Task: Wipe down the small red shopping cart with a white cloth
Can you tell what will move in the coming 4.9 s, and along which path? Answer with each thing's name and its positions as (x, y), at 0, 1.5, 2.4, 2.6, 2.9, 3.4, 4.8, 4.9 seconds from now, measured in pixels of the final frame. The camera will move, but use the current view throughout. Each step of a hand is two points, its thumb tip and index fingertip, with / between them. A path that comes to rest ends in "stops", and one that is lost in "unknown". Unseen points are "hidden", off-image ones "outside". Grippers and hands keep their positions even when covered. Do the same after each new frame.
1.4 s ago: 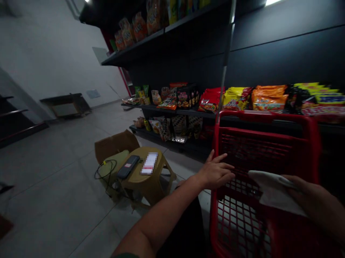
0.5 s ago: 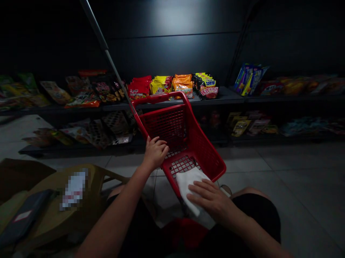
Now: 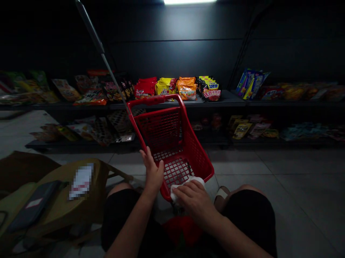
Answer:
small red shopping cart: (170, 147) (176, 143) (179, 143) (181, 142) (183, 143) (190, 141) (186, 142) (186, 142)
white cloth: (188, 186) (176, 177) (178, 180) (179, 178) (179, 176) (178, 175) (191, 157) (192, 157)
left hand: (161, 162)/(148, 148) (155, 154)/(161, 135) (150, 152)/(153, 140) (151, 151)/(155, 139) (151, 149)/(156, 137) (156, 157)/(159, 153) (153, 148)/(156, 145) (154, 149)/(157, 146)
right hand: (181, 199)/(175, 189) (178, 181)/(174, 176) (182, 190)/(175, 181) (183, 189)/(176, 181) (186, 185)/(178, 179) (182, 183)/(176, 178) (190, 163)/(184, 159) (191, 163)/(185, 159)

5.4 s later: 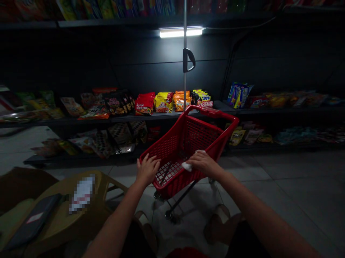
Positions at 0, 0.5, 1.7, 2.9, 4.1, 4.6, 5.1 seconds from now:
white cloth: (191, 162) (179, 171) (225, 134) (224, 144) (164, 187) (190, 172) (208, 164)
left hand: (159, 163)/(161, 161) (165, 162)/(165, 161) (164, 163)/(165, 162) (164, 163)/(165, 162) (154, 165)/(159, 172) (162, 168)/(163, 176) (163, 169)/(163, 176)
right hand: (193, 166)/(187, 164) (171, 184)/(166, 180) (227, 144)/(220, 139) (222, 151)/(223, 143) (166, 195)/(160, 189) (185, 178)/(188, 168) (203, 168)/(208, 160)

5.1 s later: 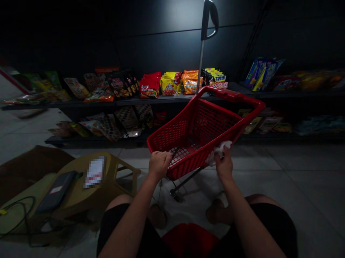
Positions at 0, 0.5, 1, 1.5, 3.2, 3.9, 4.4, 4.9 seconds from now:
white cloth: (219, 151) (193, 164) (223, 152) (234, 149) hidden (180, 180) (197, 167) (180, 172)
right hand: (213, 155)/(219, 147) (192, 173)/(187, 164) (222, 155)/(221, 150) (235, 147)/(237, 142) unknown

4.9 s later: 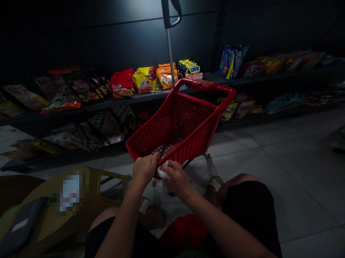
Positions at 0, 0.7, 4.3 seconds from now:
white cloth: (164, 171) (178, 166) (176, 172)
left hand: (157, 155)/(157, 160) (162, 150)/(161, 157) (159, 150)/(158, 157)
right hand: (170, 172)/(164, 165) (180, 166)/(180, 159) (175, 166)/(177, 162)

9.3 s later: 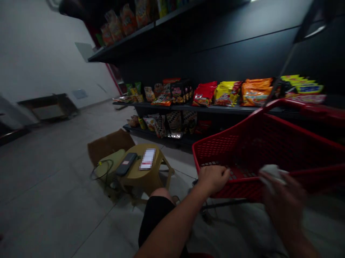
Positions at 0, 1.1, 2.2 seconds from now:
small red shopping cart: (264, 156) (253, 157) (253, 158)
white cloth: hidden outside (274, 187)

